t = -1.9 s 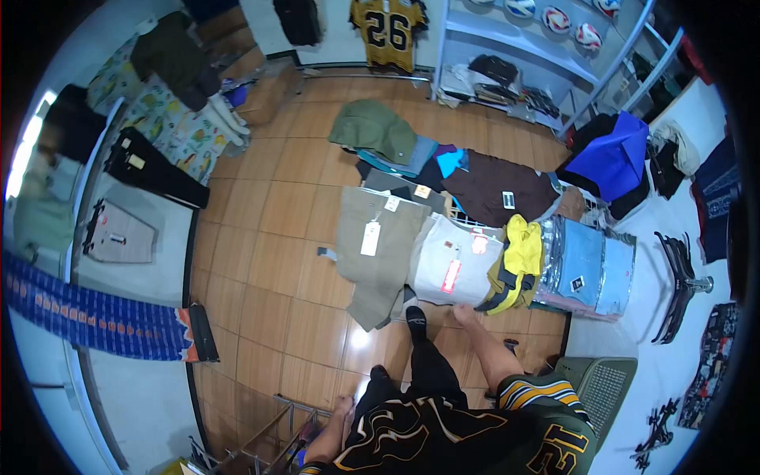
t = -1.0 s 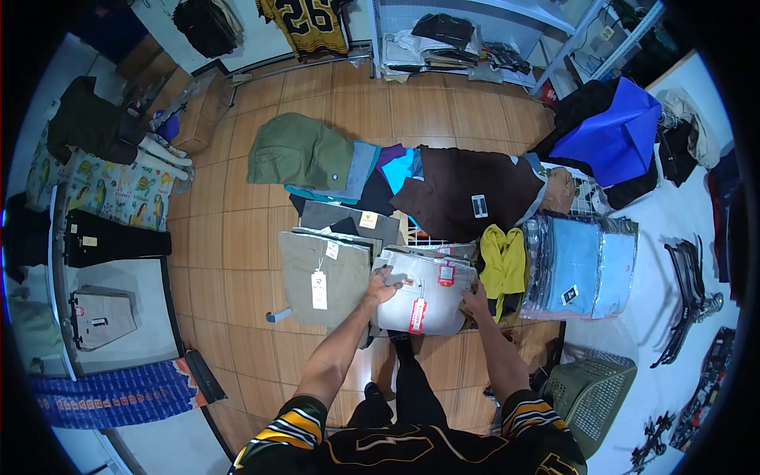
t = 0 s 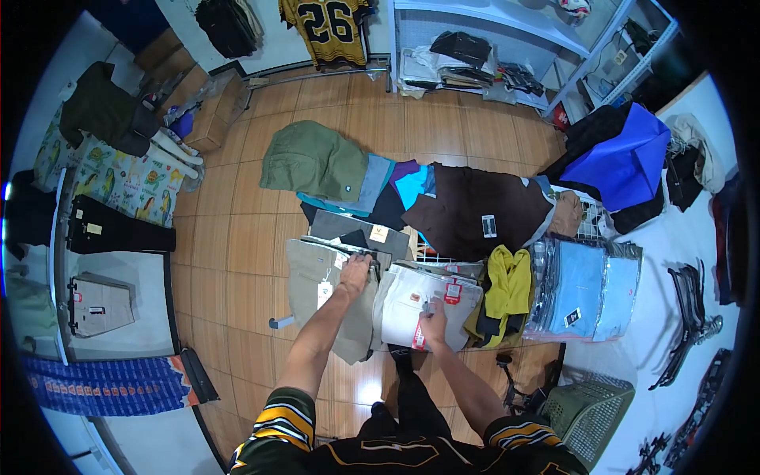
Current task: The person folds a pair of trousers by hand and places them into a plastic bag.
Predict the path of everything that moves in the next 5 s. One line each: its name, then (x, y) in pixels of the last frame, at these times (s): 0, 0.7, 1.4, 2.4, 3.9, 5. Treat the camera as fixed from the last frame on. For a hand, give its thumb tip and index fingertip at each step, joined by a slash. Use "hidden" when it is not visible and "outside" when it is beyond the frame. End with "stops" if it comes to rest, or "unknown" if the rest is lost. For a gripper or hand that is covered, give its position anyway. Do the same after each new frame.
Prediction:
khaki trousers: (330, 292) (311, 321) (305, 441) outside outside outside
left hand: (365, 275)/(369, 261) (343, 373)/(343, 363) outside unknown
right hand: (426, 312)/(435, 298) (354, 367)/(354, 359) outside unknown

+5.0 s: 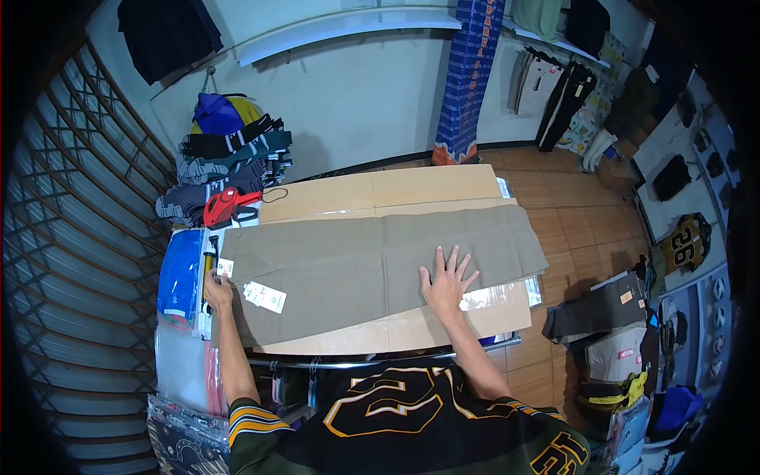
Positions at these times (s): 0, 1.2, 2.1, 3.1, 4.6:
khaki trousers: (382, 268) (374, 267) (382, 262) (277, 321) (345, 276)
cardboard folding board: (392, 255) (392, 255) (393, 256) (343, 257) (385, 257)
left hand: (224, 274)/(215, 271) (246, 299)/(230, 298) (245, 298)/(232, 299) (219, 292)/(207, 289) (266, 274)/(256, 271)

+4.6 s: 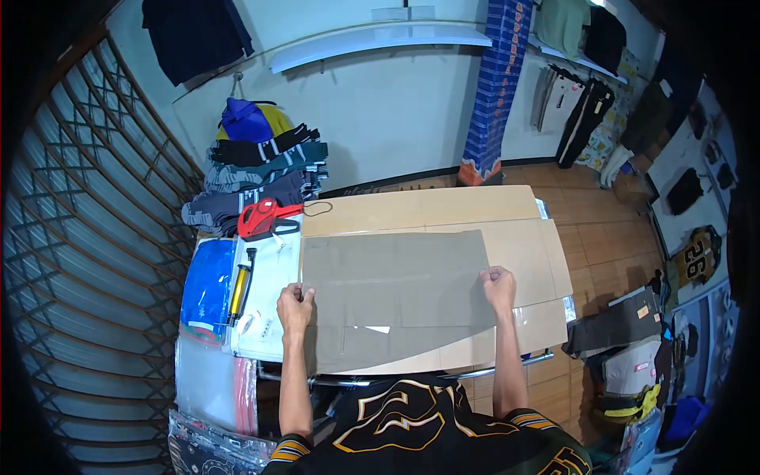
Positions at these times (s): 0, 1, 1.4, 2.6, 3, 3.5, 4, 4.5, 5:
khaki trousers: (395, 294) (422, 296) (423, 295) (367, 342) (378, 298) (375, 298) (366, 290) (373, 273) (375, 274)
left hand: (311, 291)/(299, 287) (344, 290)/(330, 286) (341, 292)/(330, 286) (316, 308)/(319, 311) (337, 299)/(329, 303) (328, 298)/(324, 305) (324, 272)/(320, 272) (362, 237)/(364, 232) (369, 243)/(369, 232)
right hand: (484, 273)/(487, 274) (531, 271)/(545, 266) (563, 280)/(580, 280) (403, 320)/(408, 297) (451, 313)/(450, 324) (409, 276)/(409, 266) (400, 272)/(401, 257) (409, 320)/(421, 297) (406, 323)/(422, 299)

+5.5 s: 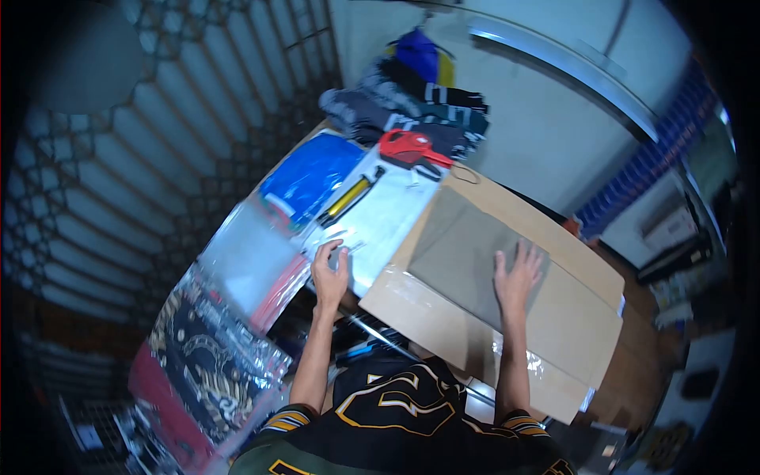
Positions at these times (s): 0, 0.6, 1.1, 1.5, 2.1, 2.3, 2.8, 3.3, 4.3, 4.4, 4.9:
clear plastic bag: (252, 264) (252, 263) (255, 264) (399, 285) (611, 307) (633, 311) (654, 344) (637, 359) (623, 357) (619, 355) (608, 348)
left hand: (343, 250)/(340, 243) (281, 286)/(278, 281) (284, 277)/(276, 271) (421, 279)/(417, 270) (573, 347)/(581, 337) (576, 344)/(587, 336) (620, 312)/(624, 310) (624, 315)/(625, 310) (602, 298)/(601, 294) (594, 293)/(594, 288) (566, 272)/(569, 268)
right hand: (499, 255)/(523, 241) (497, 248)/(522, 233) (501, 252)/(521, 238) (533, 291)/(547, 273) (605, 324)/(607, 316) (619, 348)/(622, 343) (622, 382)/(624, 380) (603, 384)/(604, 386) (570, 379)/(571, 381) (561, 374)/(560, 377) (537, 355)/(537, 359)

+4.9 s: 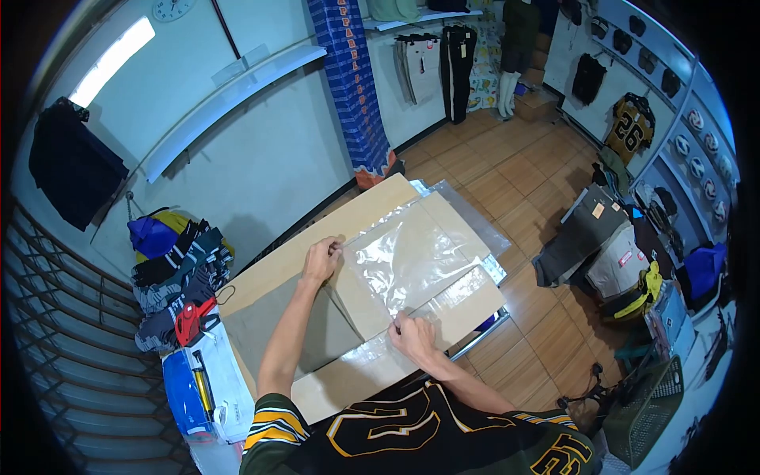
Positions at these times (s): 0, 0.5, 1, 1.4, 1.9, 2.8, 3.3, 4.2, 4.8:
khaki trousers: (289, 332) (293, 329) (305, 320) (314, 312) (314, 311) (321, 309) (324, 309) (325, 300) (340, 294)
left hand: (339, 251)/(339, 245) (313, 298)/(305, 277) (349, 285)/(342, 265) (357, 274)/(339, 256) (346, 340)/(328, 301) unknown
right hand: (394, 325)/(401, 324) (378, 290)/(383, 287) (372, 279)/(379, 279) (369, 282)/(376, 282) (372, 287)/(376, 285) (381, 275)/(383, 274) (385, 301)/(385, 296) (392, 318)/(395, 312) (386, 315)/(390, 313)

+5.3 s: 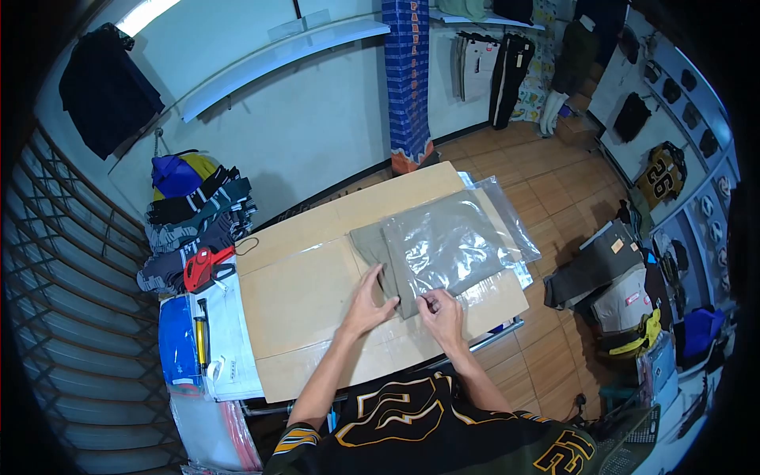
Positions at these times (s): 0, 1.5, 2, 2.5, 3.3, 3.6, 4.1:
khaki trousers: (433, 249) (475, 237) (561, 185) (516, 214) (455, 246) (453, 253) (454, 256)
clear plastic bag: (457, 245) (477, 236) (561, 183) (514, 214) (456, 249) (454, 258) (455, 260)
left hand: (396, 298)/(378, 266) (409, 283)/(400, 272) (424, 270)/(413, 258) (440, 265)/(428, 256) (421, 326)/(406, 312) (415, 324)/(406, 321) (411, 326)/(407, 323)
right hand: (421, 299)/(426, 298) (519, 225)/(517, 220) (594, 181)/(594, 176) (568, 188)/(560, 175) (457, 305)/(449, 294) (450, 346)/(436, 328) (435, 344)/(424, 317)

